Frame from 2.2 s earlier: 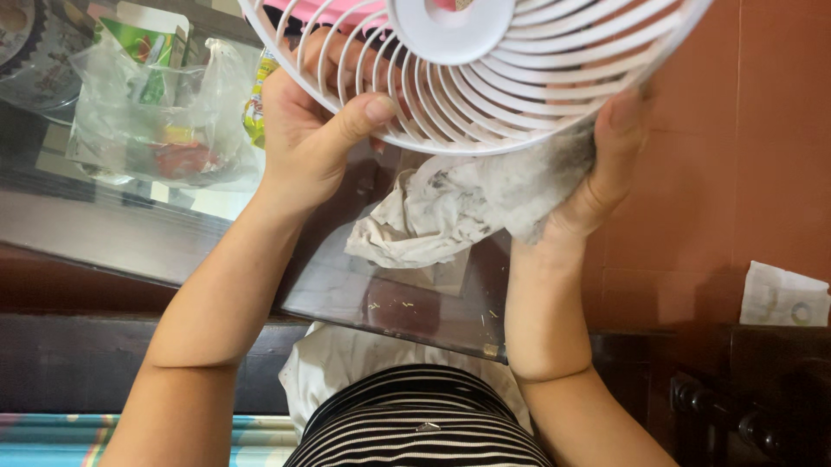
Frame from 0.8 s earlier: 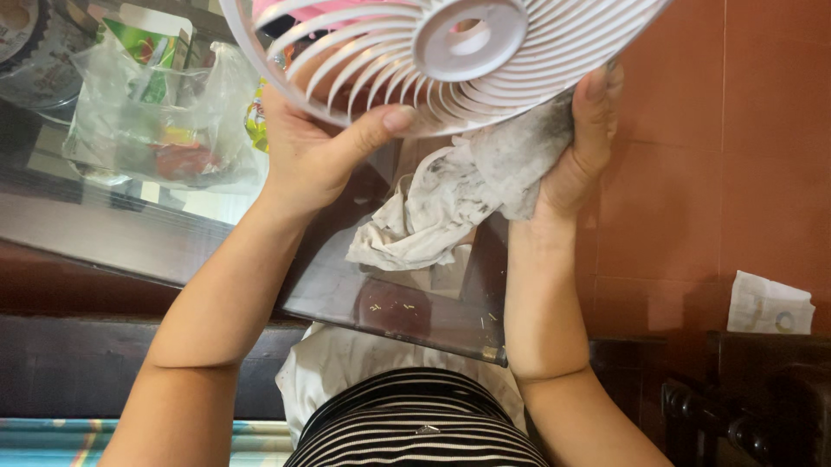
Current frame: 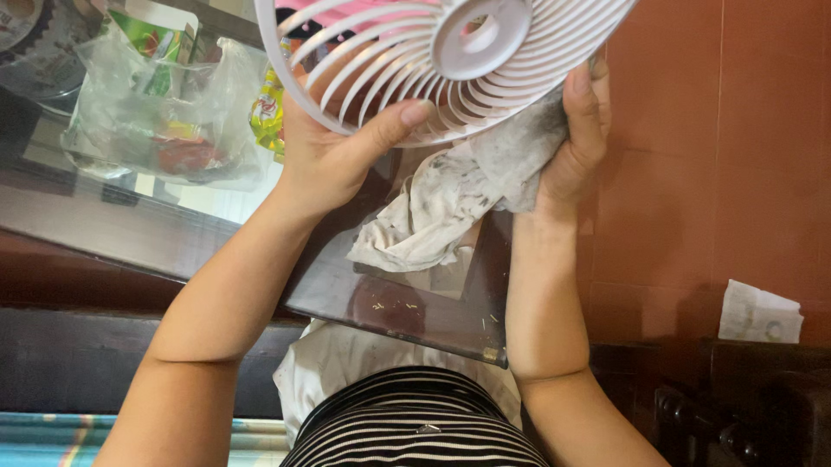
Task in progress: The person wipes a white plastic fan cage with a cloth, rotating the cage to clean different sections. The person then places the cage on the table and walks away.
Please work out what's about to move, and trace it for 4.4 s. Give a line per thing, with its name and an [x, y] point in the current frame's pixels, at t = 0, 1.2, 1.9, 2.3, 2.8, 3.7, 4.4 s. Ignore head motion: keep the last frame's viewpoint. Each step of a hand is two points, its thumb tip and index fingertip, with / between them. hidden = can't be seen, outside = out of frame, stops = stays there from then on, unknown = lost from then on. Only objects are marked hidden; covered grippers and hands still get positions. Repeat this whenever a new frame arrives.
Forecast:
white plastic fan cage: [454, 49] [444, 63] [475, 61] [467, 58] [448, 64] [481, 63] [449, 62]
dirty white cloth: [457, 188] [431, 215] [470, 200] [511, 175] [464, 192] [459, 191] [433, 195]
left hand: [420, 111]/[406, 64] [438, 109]/[433, 83] [424, 129]/[411, 76] [416, 123]/[405, 75] [369, 96]/[405, 67] [420, 125]/[425, 90] [425, 117]/[425, 75]
right hand: [581, 74]/[563, 27] [489, 122]/[487, 80] [541, 148]/[583, 99] [614, 132]/[677, 84] [561, 72]/[557, 33] [535, 92]/[535, 44] [494, 142]/[499, 112]

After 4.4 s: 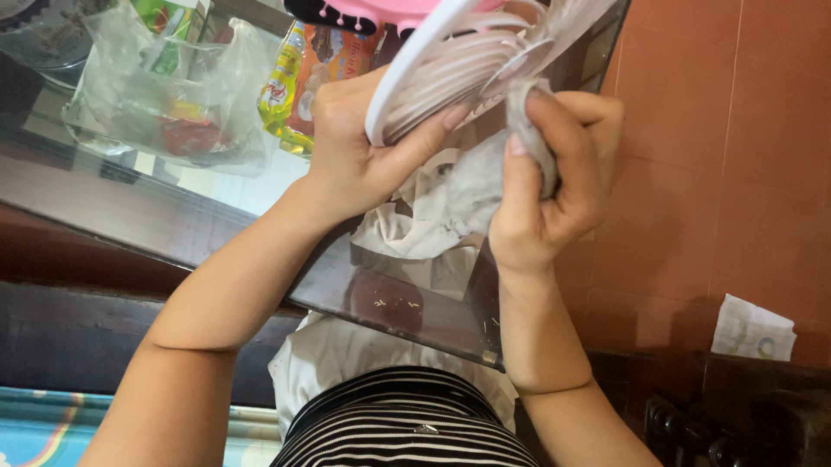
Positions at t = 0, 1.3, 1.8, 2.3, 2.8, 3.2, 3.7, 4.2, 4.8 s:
white plastic fan cage: [483, 58] [486, 63] [501, 53] [531, 70] [514, 65] [525, 74] [530, 79] [476, 68] [420, 61]
dirty white cloth: [454, 195] [440, 212] [428, 228] [436, 218] [433, 217] [436, 226] [451, 222] [499, 209] [468, 184]
left hand: [453, 114]/[457, 70] [448, 119]/[464, 69] [451, 128]/[456, 95] [457, 133]/[465, 110] [460, 134]/[472, 98] [450, 154]/[455, 134] [463, 147]/[474, 120] [453, 108]/[452, 61] [412, 48]/[391, 73]
right hand: [521, 145]/[530, 114] [493, 108]/[486, 85] [445, 130]/[439, 100] [481, 134]/[469, 117] [484, 128]/[479, 105] [466, 132]/[458, 114] [502, 132]/[498, 107] [592, 113]/[589, 76] [580, 146]/[577, 162]

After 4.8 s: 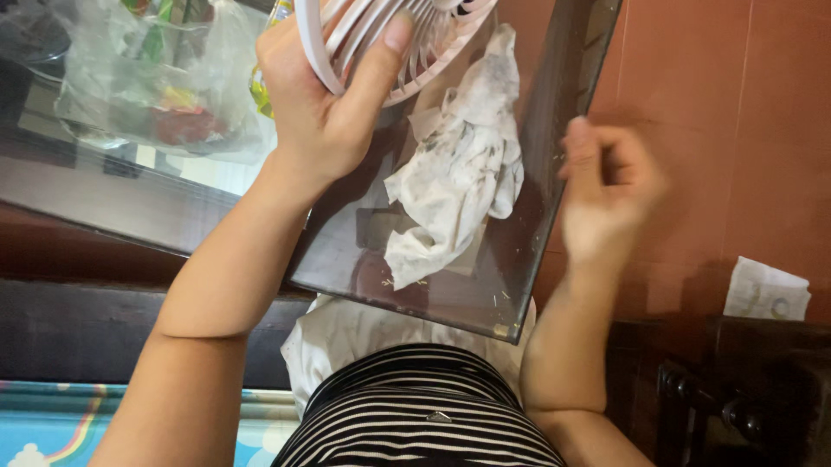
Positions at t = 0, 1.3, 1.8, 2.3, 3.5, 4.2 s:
white plastic fan cage: [403, 39] [444, 125] [334, 178] [334, 178] hidden hidden
dirty white cloth: [461, 169] [590, 152] [628, 136] outside [479, 323] [439, 304]
left hand: [394, 26]/[375, 54] [410, 219]/[425, 139] [526, 175]/[508, 107] [398, 18]/outside [476, 294]/[478, 268] [430, 220]/[428, 237]
right hand: [577, 124]/[574, 141] [662, 123]/[643, 88] [602, 141]/[598, 105] [527, 130]/[548, 98] [506, 286]/[510, 286] [573, 230]/[577, 224]

